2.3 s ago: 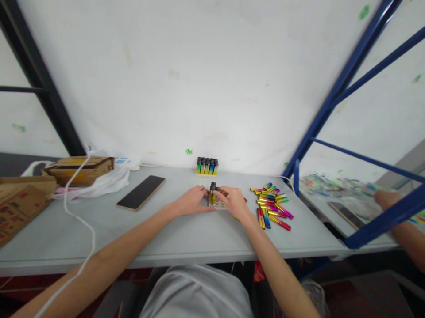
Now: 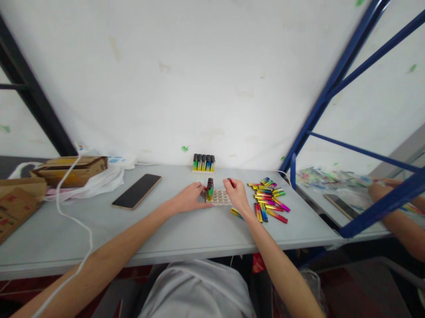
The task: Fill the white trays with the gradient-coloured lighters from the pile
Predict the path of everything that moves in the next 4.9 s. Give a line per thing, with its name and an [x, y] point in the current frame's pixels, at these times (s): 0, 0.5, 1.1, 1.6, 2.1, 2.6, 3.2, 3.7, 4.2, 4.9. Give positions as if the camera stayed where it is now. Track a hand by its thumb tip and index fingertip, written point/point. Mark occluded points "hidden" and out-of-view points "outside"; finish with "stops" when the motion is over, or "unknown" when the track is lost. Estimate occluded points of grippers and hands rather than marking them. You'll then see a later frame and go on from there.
red-gold gradient lighter: [232, 184] [225, 183] [212, 195] [208, 199] stops
blue-gold gradient lighter: [236, 214] [236, 214] [236, 214] [236, 214] [238, 208] [232, 185] [224, 186] [226, 188] [231, 185] [218, 189]
right hand: [223, 178]/[229, 190] [219, 180]/[220, 188] [211, 194]/[215, 200] [218, 200]/[220, 201] [238, 213]/[240, 209] [226, 185]/[228, 182] [220, 181]/[222, 184] [220, 178]/[215, 184] [223, 183]/[227, 191] [216, 185]/[221, 193]

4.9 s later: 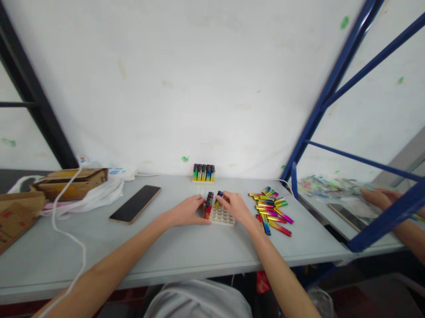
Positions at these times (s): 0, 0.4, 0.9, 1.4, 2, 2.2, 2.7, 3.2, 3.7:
silver-gold gradient lighter: hidden hidden hidden [263, 196] [243, 186] [233, 192] [230, 189] [230, 196] [222, 196]
right hand: [216, 196]/[222, 204] [216, 199]/[220, 206] [229, 197]/[229, 193] [265, 200]/[260, 198] [240, 185]/[238, 184] [231, 185]/[232, 192] [226, 183]/[226, 194] [229, 185]/[231, 201] [219, 192]/[219, 193]

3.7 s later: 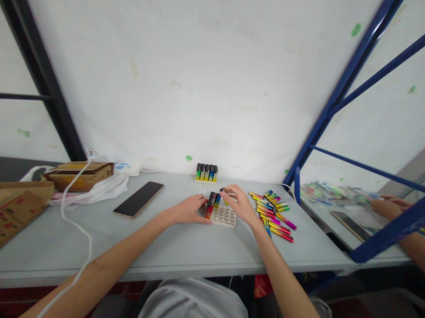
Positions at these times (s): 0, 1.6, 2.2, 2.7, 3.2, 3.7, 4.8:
silver-gold gradient lighter: [224, 196] [217, 203] [217, 203] [217, 203] [217, 203] [217, 203] hidden
blue-gold gradient lighter: hidden hidden [248, 192] [251, 184] [239, 190] [238, 193] [217, 205]
right hand: [222, 192]/[221, 193] [247, 194]/[249, 193] [244, 195]/[244, 194] [245, 179]/[244, 179] [237, 178]/[239, 194] [231, 188]/[236, 199] [216, 207]/[221, 212]

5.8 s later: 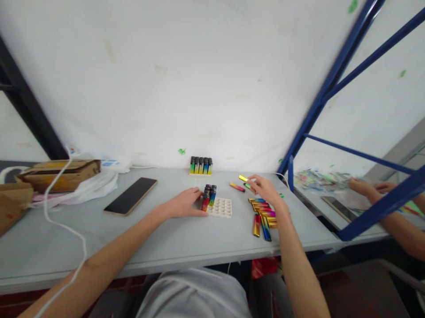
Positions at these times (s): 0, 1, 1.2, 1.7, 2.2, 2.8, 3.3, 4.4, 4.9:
silver-gold gradient lighter: [247, 180] [230, 186] [228, 185] [217, 202] [212, 201] stops
silver-gold gradient lighter: hidden hidden hidden hidden hidden hidden hidden [262, 182] [234, 181]
right hand: [247, 181]/[246, 182] [228, 180]/[231, 190] [226, 175]/[227, 190] [212, 197]/[218, 201] [210, 202]/[213, 206] [250, 216]/[246, 202] [249, 220]/[250, 205] [260, 183]/[260, 184] [231, 175]/[230, 176]

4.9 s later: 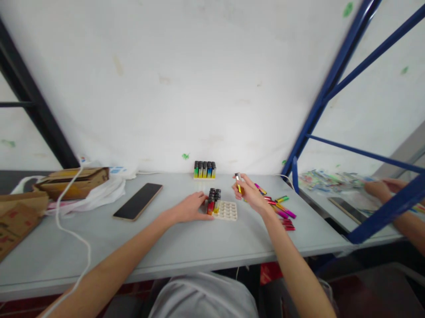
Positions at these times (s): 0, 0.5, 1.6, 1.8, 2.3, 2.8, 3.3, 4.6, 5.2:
silver-gold gradient lighter: [238, 184] [239, 184] [218, 209] [216, 208] stops
right hand: [235, 178]/[234, 179] [232, 180]/[238, 194] [219, 207]/[226, 214] [216, 207]/[221, 210] [217, 211]/[221, 214] [245, 191]/[244, 192] [243, 190]/[242, 189] [227, 190]/[234, 198] [226, 185]/[234, 196]

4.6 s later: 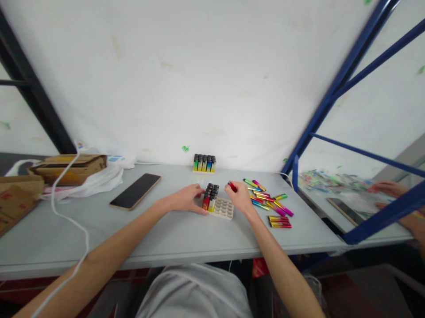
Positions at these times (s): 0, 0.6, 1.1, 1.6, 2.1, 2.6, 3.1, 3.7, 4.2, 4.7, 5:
red-gold gradient lighter: [233, 187] [235, 184] [233, 182] [222, 192] stops
blue-gold gradient lighter: hidden hidden hidden hidden hidden [250, 190] [244, 176] [239, 180] [239, 181] [236, 183] [237, 184]
right hand: [226, 185]/[232, 194] [225, 179]/[233, 191] [227, 178]/[227, 186] [221, 189]/[225, 197] [225, 199]/[224, 198] [249, 192]/[246, 192] [242, 173]/[238, 176] [234, 176]/[237, 183] [236, 169]/[240, 187] [234, 172]/[235, 189] [235, 173]/[235, 188]

